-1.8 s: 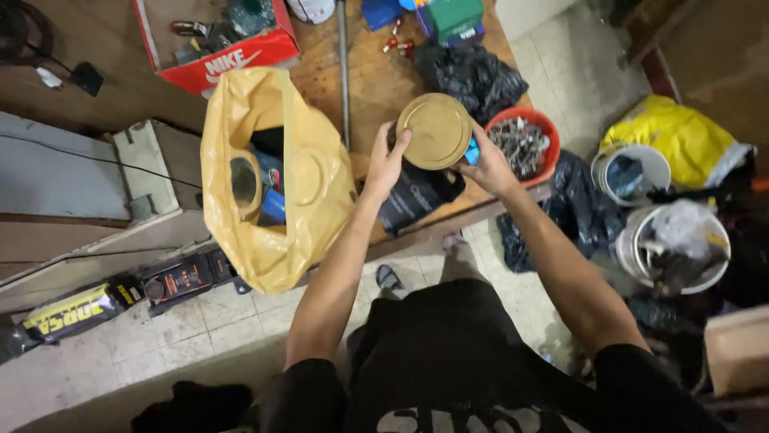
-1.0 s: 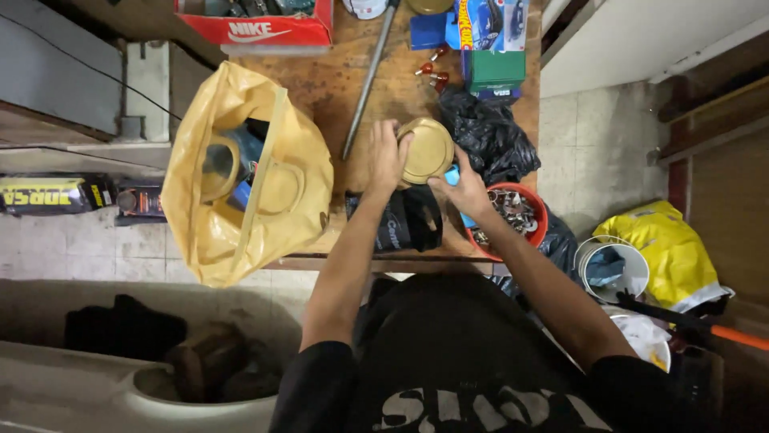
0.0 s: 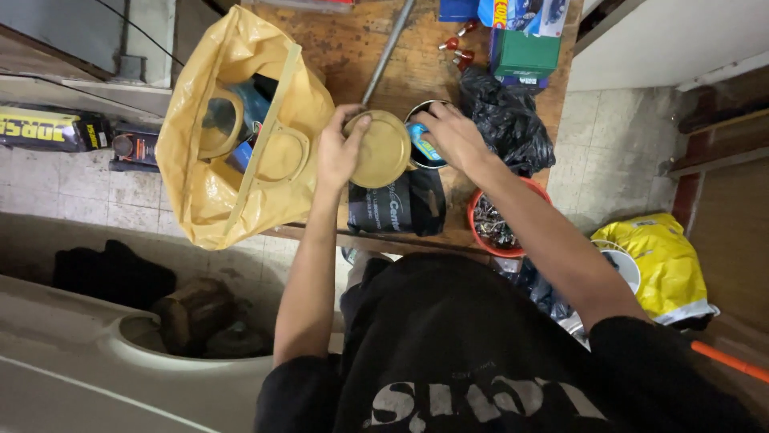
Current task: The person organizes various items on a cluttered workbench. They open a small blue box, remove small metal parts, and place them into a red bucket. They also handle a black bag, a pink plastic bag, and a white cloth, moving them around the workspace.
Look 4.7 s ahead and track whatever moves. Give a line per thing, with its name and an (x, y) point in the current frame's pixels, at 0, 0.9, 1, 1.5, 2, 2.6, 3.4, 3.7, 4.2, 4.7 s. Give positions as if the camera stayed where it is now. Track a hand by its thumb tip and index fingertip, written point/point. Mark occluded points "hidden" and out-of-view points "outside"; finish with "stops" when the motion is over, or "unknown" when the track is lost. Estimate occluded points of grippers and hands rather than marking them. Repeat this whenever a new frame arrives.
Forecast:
tan round lid: (376, 148) (372, 143) (374, 141) (430, 135) (437, 136) (439, 137) (442, 123) (463, 50) outside hidden
black tin can with white label: (429, 133) (429, 133) (429, 133) (429, 133) (440, 143) (440, 146) (437, 144) (443, 126) outside hidden
left hand: (369, 116)/(368, 105) (363, 112)/(360, 99) (367, 108)/(364, 96) (419, 106)/(410, 100) (425, 108)/(418, 103) (445, 103)/(433, 104) (407, 107)/(407, 105) (448, 162)/(403, 46) outside unknown
right hand: (422, 138)/(417, 120) (413, 138)/(411, 134) (415, 137)/(410, 130) (447, 133)/(460, 112) (463, 126)/(464, 107) (466, 130)/(461, 105) (425, 163)/(466, 116) (495, 114)/(518, 18) (406, 10)/outside outside

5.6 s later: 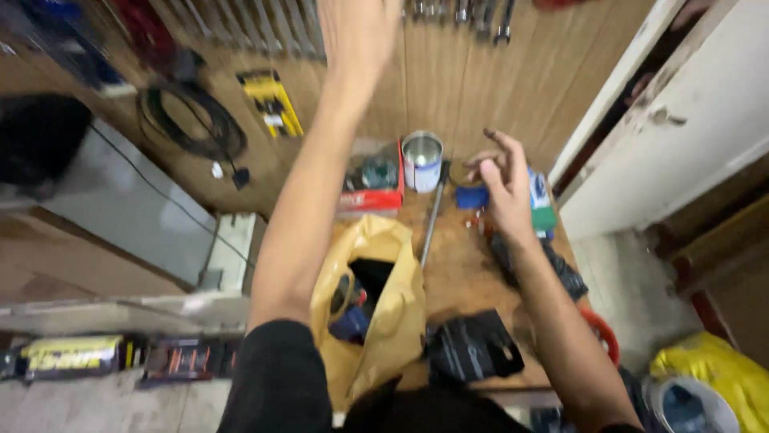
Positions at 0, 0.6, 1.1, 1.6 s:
blue Kobo box: (350, 324) (350, 324) (355, 319) (466, 294)
pink and white package: hidden (363, 300) (372, 298) (520, 304)
left hand: (419, 15)/outside (370, 340)/(355, 293) (374, 336)/(357, 304) (502, 354)/(485, 327)
right hand: (487, 163)/(493, 134) (383, 318)/(377, 310) (387, 346)/(383, 295) (460, 318)/(467, 276)

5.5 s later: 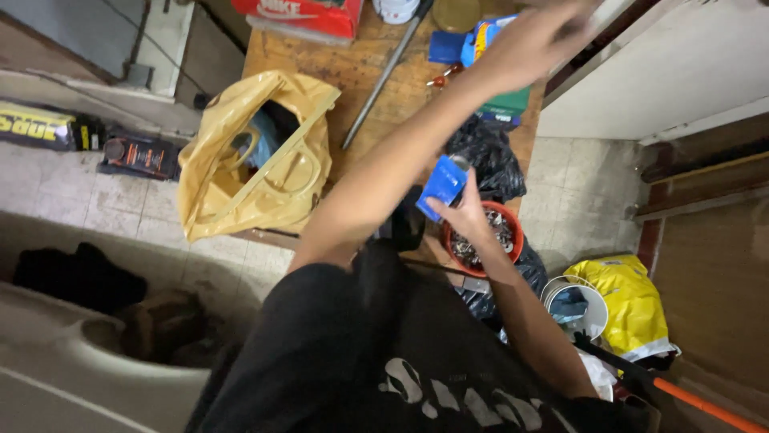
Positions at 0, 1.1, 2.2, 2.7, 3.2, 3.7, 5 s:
blue Kobo box: (442, 186) (396, 186) (417, 186) (417, 163) (425, 152) (407, 159) (399, 100)
small white plastic bag: hidden hidden hidden hidden (429, 189) (429, 189) (434, 170)
right hand: (428, 201)/(451, 168) (395, 214)/(406, 168) (407, 197)/(421, 167) (424, 192)/(437, 145) (438, 157)/(448, 138) (458, 140)/(447, 132) (435, 186)/(449, 164)

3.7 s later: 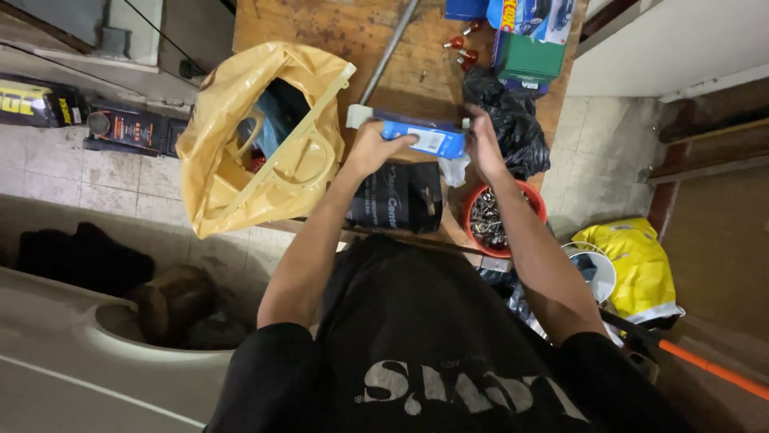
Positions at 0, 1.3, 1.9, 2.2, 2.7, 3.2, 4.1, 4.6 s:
blue Kobo box: (423, 137) (410, 70) (443, 95) (514, 87) (538, 157) (475, 160) (433, 53) (433, 53)
small white plastic bag: (454, 168) (454, 152) (461, 145) (461, 145) (454, 132) (454, 91) (368, 82) (375, 105)
left hand: (418, 139)/(400, 144) (392, 56)/(385, 58) (431, 60)/(415, 67) (435, 111)/(427, 99) (439, 106)/(435, 99) (435, 59)/(428, 50) (382, 122)/(382, 102) (406, 167)/(395, 148)
right hand: (482, 116)/(469, 105) (454, 167)/(470, 142) (459, 90)/(474, 78) (527, 89)/(554, 84) (556, 162)/(589, 143) (492, 153)/(508, 129) (429, 156)/(437, 137) (424, 149)/(445, 120)

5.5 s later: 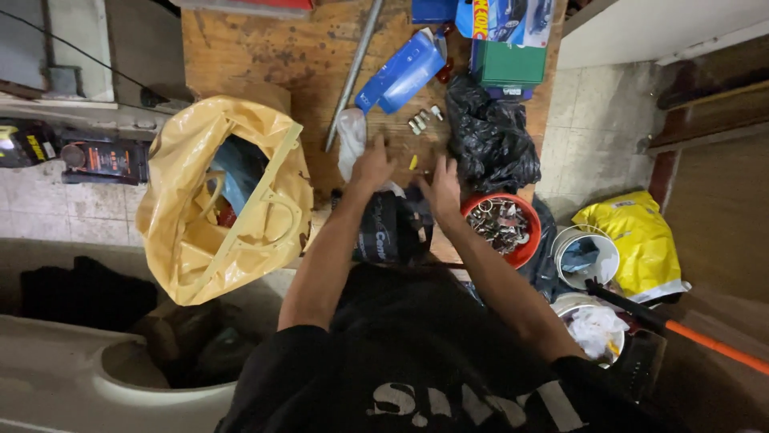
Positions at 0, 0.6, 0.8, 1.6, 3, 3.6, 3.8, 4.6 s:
small yellow bulb: (413, 161) (409, 154) (414, 140) (440, 134) (427, 121) (410, 116) stops
small metal bulb: hidden (402, 143) (402, 143) (402, 143) (409, 116) hidden hidden hidden
left hand: (395, 157)/(382, 136) (381, 147)/(376, 126) (381, 140)/(379, 134) (384, 175)/(379, 167) (405, 122)/(402, 111) (409, 116)/(410, 113) (410, 116)/(409, 111) (448, 209)/(449, 189)
right hand: (417, 177)/(437, 152) (411, 161)/(419, 150) (417, 147)/(425, 139) (442, 144)/(452, 139) (425, 126)/(427, 119) (454, 179)/(451, 173) (462, 188)/(464, 185) (538, 226)/(524, 230)

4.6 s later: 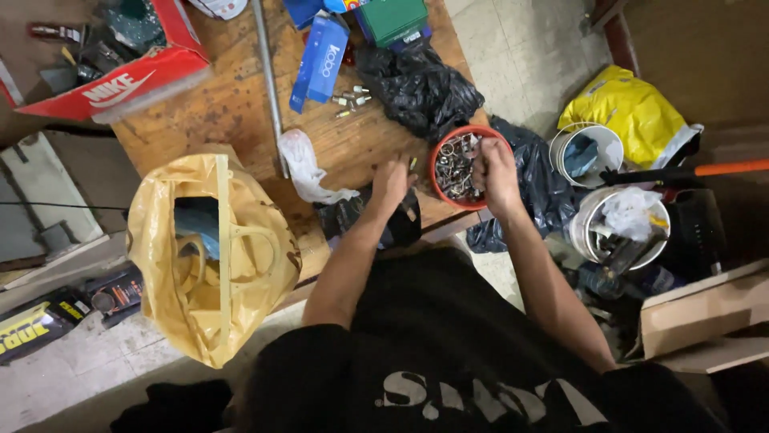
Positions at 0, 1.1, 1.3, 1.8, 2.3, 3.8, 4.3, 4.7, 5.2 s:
blue Kobo box: (320, 60) (320, 60) (320, 60) (315, 53) (322, 44) (378, 133) (420, 116) (406, 126) (424, 129)
small white plastic bag: (304, 166) (304, 166) (304, 166) (304, 166) (304, 166) (304, 166) (306, 146) (335, 160) (332, 157)
small metal bulb: (412, 164) (370, 156) (375, 148) hidden hidden hidden hidden hidden hidden
left hand: (415, 172)/(407, 153) (367, 160)/(361, 150) (362, 168)/(352, 156) (329, 97)/(299, 78) (328, 85)/(302, 64) (352, 124)/(350, 129) (305, 151)/(289, 136) (300, 141)/(293, 129) (313, 114)/(311, 114)
right hand: (487, 138)/(477, 148) (376, 152)/(372, 145) (369, 153)/(372, 145) (376, 119)/(373, 110) (402, 144)/(402, 135) (379, 138)/(381, 136) (422, 119)/(425, 120) (421, 125)/(420, 128) (439, 129)/(440, 137)

